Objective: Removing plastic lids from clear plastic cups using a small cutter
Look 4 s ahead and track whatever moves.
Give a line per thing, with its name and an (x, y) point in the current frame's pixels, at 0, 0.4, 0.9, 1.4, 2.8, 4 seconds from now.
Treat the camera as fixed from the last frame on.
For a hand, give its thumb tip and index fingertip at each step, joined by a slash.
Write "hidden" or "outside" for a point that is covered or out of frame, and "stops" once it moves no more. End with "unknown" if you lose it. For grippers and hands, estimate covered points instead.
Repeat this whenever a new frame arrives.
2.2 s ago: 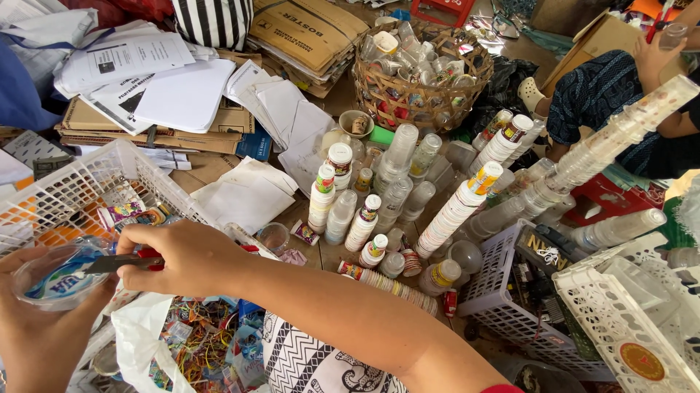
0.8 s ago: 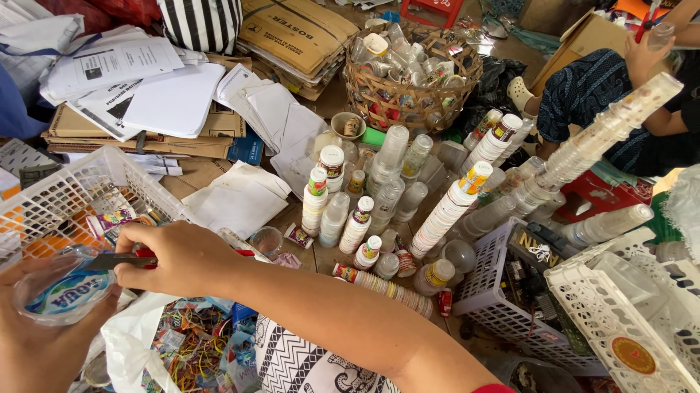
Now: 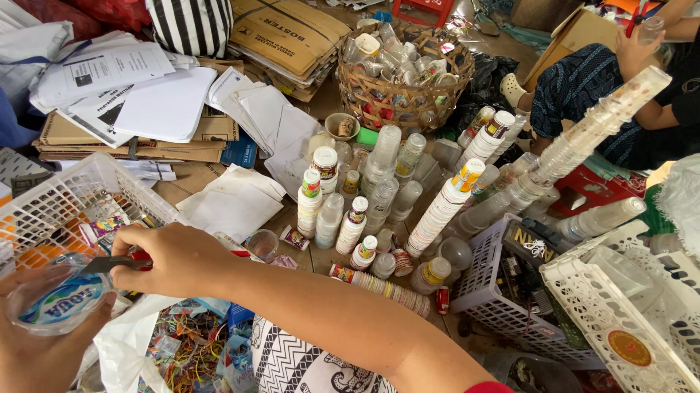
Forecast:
clear plastic cup: (59, 299) (62, 298) (64, 298) (75, 296) (100, 293) (29, 281)
small red-handled cutter: (120, 262) (122, 262) (126, 262) (130, 245) (124, 267) (90, 253)
blue Aqua film lid: (63, 299) (65, 300) (68, 301) (83, 299) (104, 295) (41, 263)
left hand: (109, 304)/(58, 278) (111, 304)/(60, 278) (112, 304)/(62, 277) (123, 301)/(25, 264) (135, 306)/(62, 257) (79, 269)/(36, 279)
right hand: (118, 279)/(125, 267) (120, 278)/(128, 265) (124, 277)/(133, 265) (110, 296)/(127, 257) (130, 282)/(134, 279) (85, 265)/(92, 256)

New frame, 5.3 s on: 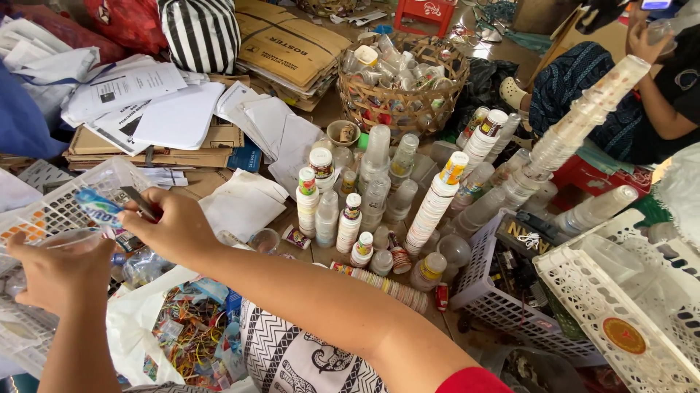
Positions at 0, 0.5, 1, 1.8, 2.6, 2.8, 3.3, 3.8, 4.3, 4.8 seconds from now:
clear plastic cup: (72, 245) (83, 241) (124, 268) (185, 263) (167, 270) (164, 272) (175, 264) (173, 260) (167, 262) (159, 259)
small red-handled cutter: (142, 203) (160, 209) (236, 227) (211, 244) (197, 249) (207, 244) (209, 235) (204, 244) stops
blue Aqua film lid: (100, 209) (133, 218) (210, 253) hidden hidden hidden hidden hidden hidden hidden
left hand: (101, 237)/(20, 232) (115, 239)/(39, 221) (146, 276)/(92, 234) (198, 272)/(163, 234) (197, 292)/(153, 240) (193, 290)/(146, 241) (198, 272)/(149, 219) (197, 269)/(137, 220) (191, 265)/(125, 225) (187, 262)/(112, 227)
right hand: (124, 219)/(134, 221) (152, 228)/(162, 224) (226, 257)/(236, 249) (197, 266)/(218, 256) (200, 262)/(209, 259) (200, 258)/(206, 254) (207, 228)/(233, 236) (202, 232)/(227, 238) (198, 235)/(227, 244) (200, 237)/(227, 246)

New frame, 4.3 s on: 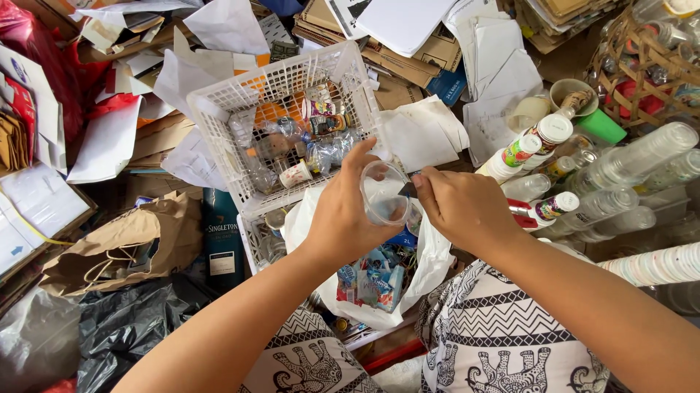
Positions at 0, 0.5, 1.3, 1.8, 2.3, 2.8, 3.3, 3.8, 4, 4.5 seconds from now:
clear plastic cup: (384, 194) (378, 186) (366, 192) (348, 192) (341, 194) (335, 199) (332, 196) (304, 205) (273, 217) (271, 253)
small red-handled cutter: (412, 189) (412, 191) (409, 190) (401, 197) (399, 205) (400, 207) (399, 203) (411, 189) (404, 207) (404, 208)
left hand: (399, 207)/(369, 139) (396, 201)/(357, 134) (382, 217)/(345, 138) (362, 212)/(336, 141) (354, 221)/(331, 142) (348, 218)/(325, 142) (342, 215)/(322, 138) (318, 220)/(295, 152) (289, 232)/(259, 166) (292, 273)/(257, 205)
right hand: (417, 178)/(433, 197) (417, 181)/(432, 200) (401, 198)/(417, 207) (385, 200)/(407, 214) (382, 204)/(406, 230) (379, 208)/(406, 238) (380, 207)/(405, 238) (393, 186)/(419, 218) (382, 226)/(417, 222) (399, 221)/(403, 223)

